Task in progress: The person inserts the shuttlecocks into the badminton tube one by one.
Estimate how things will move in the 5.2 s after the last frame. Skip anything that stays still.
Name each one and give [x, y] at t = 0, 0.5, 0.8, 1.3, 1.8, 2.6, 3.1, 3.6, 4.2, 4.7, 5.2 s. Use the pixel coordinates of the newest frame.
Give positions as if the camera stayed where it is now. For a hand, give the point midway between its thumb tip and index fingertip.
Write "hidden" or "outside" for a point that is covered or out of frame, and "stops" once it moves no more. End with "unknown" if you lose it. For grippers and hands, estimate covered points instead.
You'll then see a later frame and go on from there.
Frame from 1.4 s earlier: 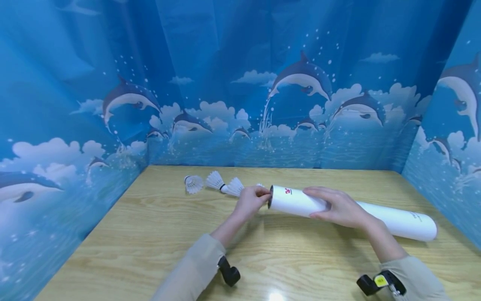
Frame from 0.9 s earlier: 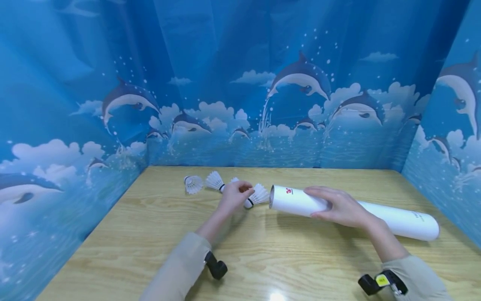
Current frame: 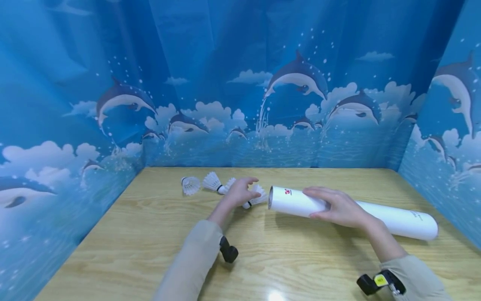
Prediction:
white shuttlecock: [256, 196] [255, 197] [253, 200] [255, 200] [255, 198] [250, 194] [251, 191] [260, 194] [266, 195] [269, 197] [272, 195]
left hand: [259, 187] [257, 189] [256, 189] [255, 188] [251, 187] [244, 186] [244, 186] [254, 190] [265, 193] [269, 195] [273, 199]

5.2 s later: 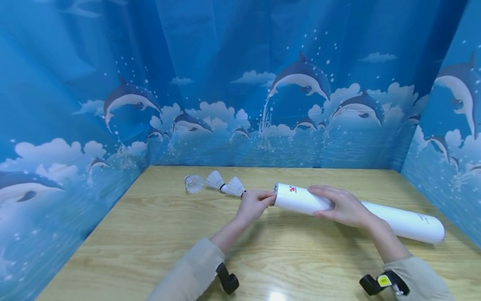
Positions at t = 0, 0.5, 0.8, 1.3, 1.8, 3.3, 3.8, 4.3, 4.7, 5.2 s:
white shuttlecock: [236, 187] [236, 187] [236, 187] [236, 187] [236, 187] [239, 190] [244, 191] [251, 188] [258, 186] [267, 188]
left hand: [275, 197] [276, 200] [276, 202] [276, 202] [260, 194] [231, 188] [238, 188] [242, 186] [250, 185] [260, 190]

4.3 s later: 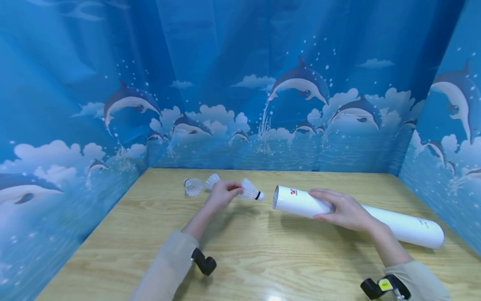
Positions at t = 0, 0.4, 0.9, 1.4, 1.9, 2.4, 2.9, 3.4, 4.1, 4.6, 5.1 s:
white shuttlecock: [251, 191] [259, 188] [268, 191] [271, 195] [273, 195] [274, 195] [276, 194] [277, 193] hidden hidden hidden
left hand: [242, 189] [250, 188] [260, 193] [266, 196] [269, 198] [271, 197] [275, 199] [277, 201] [279, 204] [276, 205] [253, 197]

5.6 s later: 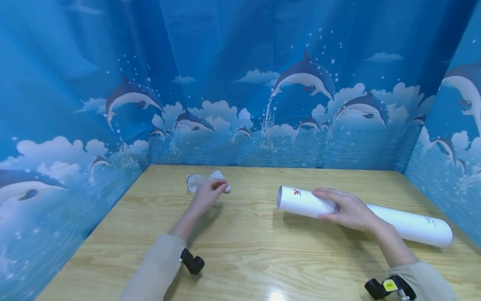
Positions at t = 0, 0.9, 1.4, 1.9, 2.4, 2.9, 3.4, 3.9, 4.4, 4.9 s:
white shuttlecock: [219, 178] [219, 181] [222, 185] [229, 184] [241, 187] [258, 193] [268, 194] [274, 194] stops
left hand: [226, 183] [212, 176] [213, 182] [220, 185] [232, 189] [247, 195] [258, 197] [269, 195] [272, 196] [274, 196]

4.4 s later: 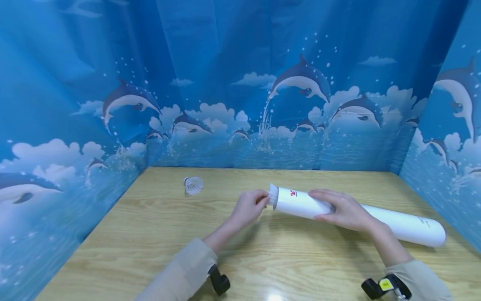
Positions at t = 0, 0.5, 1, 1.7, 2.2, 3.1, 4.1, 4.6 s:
left hand: [269, 198] [272, 198] [275, 200] [277, 204] [278, 207] [252, 198] [193, 178] [190, 179]

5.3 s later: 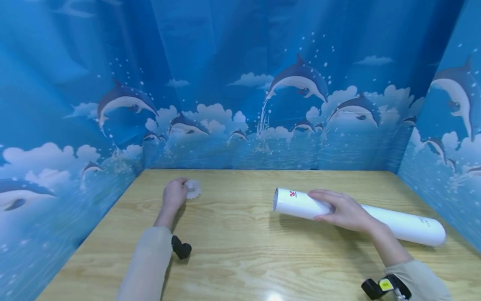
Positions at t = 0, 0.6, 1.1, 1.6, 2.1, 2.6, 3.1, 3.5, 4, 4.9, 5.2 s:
white badminton tube: [359, 216] [359, 216] [359, 216] [357, 216] [348, 213] [343, 211] stops
white shuttlecock: [192, 189] [203, 187] [218, 190] [235, 194] [250, 198] [253, 198] [258, 201] [259, 201] [263, 198] [267, 197] [268, 194]
left hand: [185, 182] [196, 182] [211, 183] [229, 187] [243, 190] [249, 191] [252, 192] [253, 194] [256, 197] [266, 199] [267, 201]
right hand: [311, 207] [312, 207] [311, 206] [311, 206] [305, 205] stops

